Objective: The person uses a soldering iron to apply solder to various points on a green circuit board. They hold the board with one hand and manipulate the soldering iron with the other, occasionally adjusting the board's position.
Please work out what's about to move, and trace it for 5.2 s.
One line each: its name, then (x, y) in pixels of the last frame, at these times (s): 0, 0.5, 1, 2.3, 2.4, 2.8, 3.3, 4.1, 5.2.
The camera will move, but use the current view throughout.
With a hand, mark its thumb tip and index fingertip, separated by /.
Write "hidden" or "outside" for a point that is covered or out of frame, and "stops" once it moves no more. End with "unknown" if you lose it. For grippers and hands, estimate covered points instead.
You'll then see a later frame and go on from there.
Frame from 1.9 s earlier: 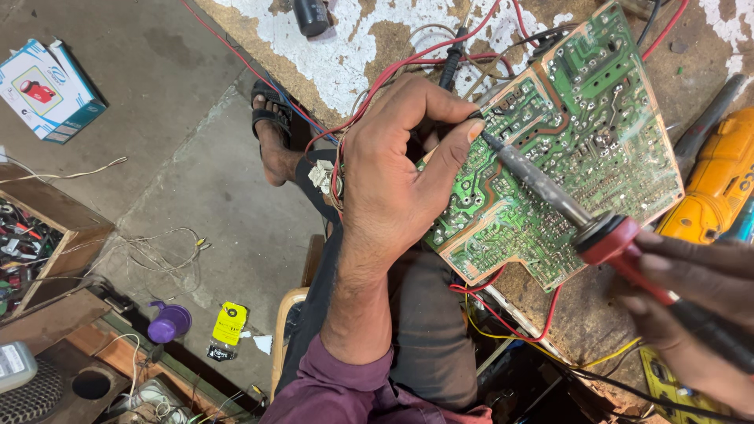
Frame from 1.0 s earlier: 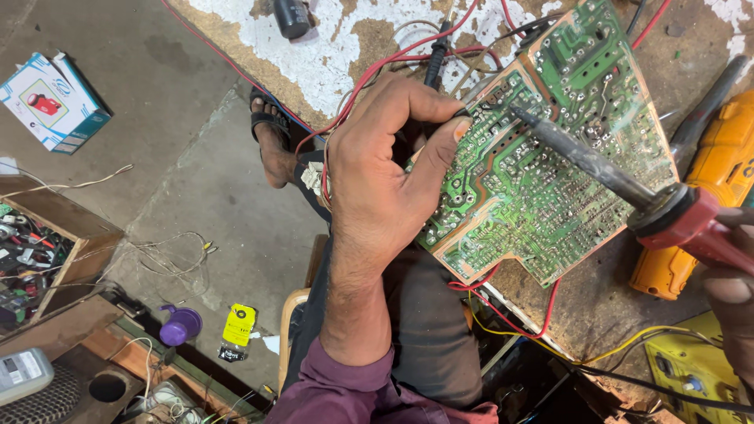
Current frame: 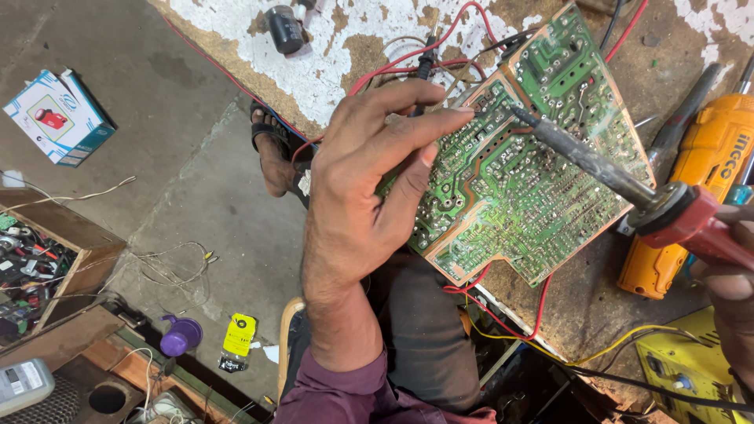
red and black soldering iron: (681, 217) (666, 213) (665, 213) (725, 187) (749, 185) (724, 202) outside (717, 203) (694, 179)
green circuit board: (533, 159) (532, 161) (530, 160) (543, 175) (543, 175) (543, 175) (543, 175) (518, 183) (526, 180)
left hand: (432, 143)/(449, 116) (446, 148)/(454, 125) (451, 147)/(455, 123) (417, 159)/(426, 130) (461, 233)/(461, 179) outside/(556, 388) outside/(418, 391) (356, 206)/(380, 150) (351, 211)/(389, 154)
right hand: (711, 260)/(716, 229) (723, 277)/(728, 240) (718, 275)/(724, 235) outside outside outside outside (746, 240)/outside (726, 222)/(739, 187)

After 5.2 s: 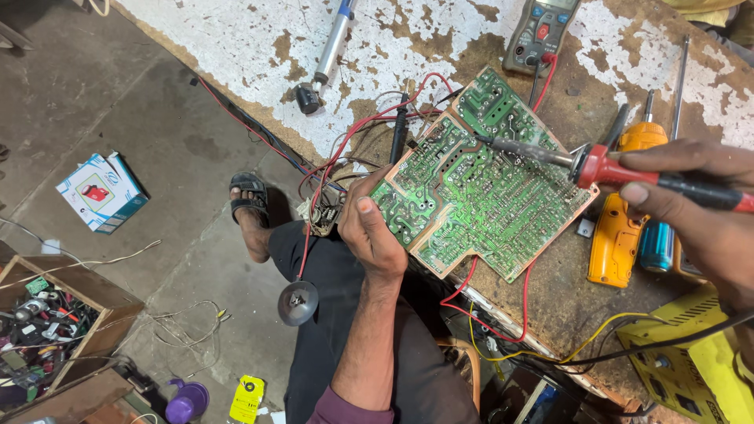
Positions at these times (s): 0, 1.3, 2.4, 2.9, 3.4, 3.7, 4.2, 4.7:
red and black soldering iron: (598, 167) (608, 166) (578, 165) (567, 165) (616, 163) (639, 179) (585, 165) (587, 167)
green circuit board: (485, 180) (486, 176) (455, 186) (433, 184) (464, 163) (433, 170) (479, 171) (477, 171)
left hand: (363, 199)/(387, 169) (365, 195)/(393, 169) (355, 190)/(379, 169) (355, 189)/(367, 167) (441, 177)/(440, 158) (376, 165)/(377, 149) (361, 186)/(384, 160) (361, 186)/(383, 158)
right hand: (627, 192)/(628, 168) (642, 190)/(641, 163) (590, 189)/(589, 164) (589, 186)/(573, 154) (617, 185)/(613, 153) (654, 216)/(637, 169) (605, 197)/(608, 161) (604, 195)/(611, 172)

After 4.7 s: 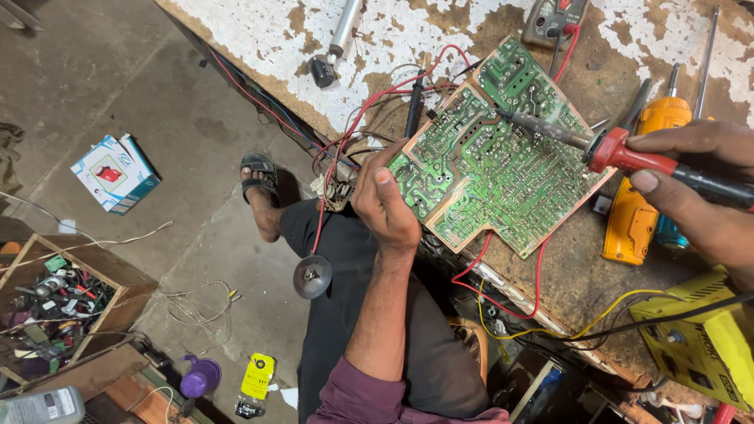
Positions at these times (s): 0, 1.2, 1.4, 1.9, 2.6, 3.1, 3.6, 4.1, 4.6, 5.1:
red and black soldering iron: (614, 151) (622, 133) (619, 123) (587, 141) (614, 132) (608, 131) (610, 134) (607, 133) (620, 137) (619, 133)
green circuit board: (497, 155) (498, 146) (495, 144) (486, 148) (483, 156) (481, 155) (479, 155) (479, 156) (488, 154) (500, 149)
right hand: (631, 179)/(638, 156) (650, 162)/(646, 134) (654, 145)/(646, 118) (610, 173)/(605, 135) (635, 155)/(626, 123) (626, 157)/(625, 126) (626, 159)/(622, 125) (624, 157)/(622, 123) (646, 158)/(643, 126) (641, 153)/(644, 123)

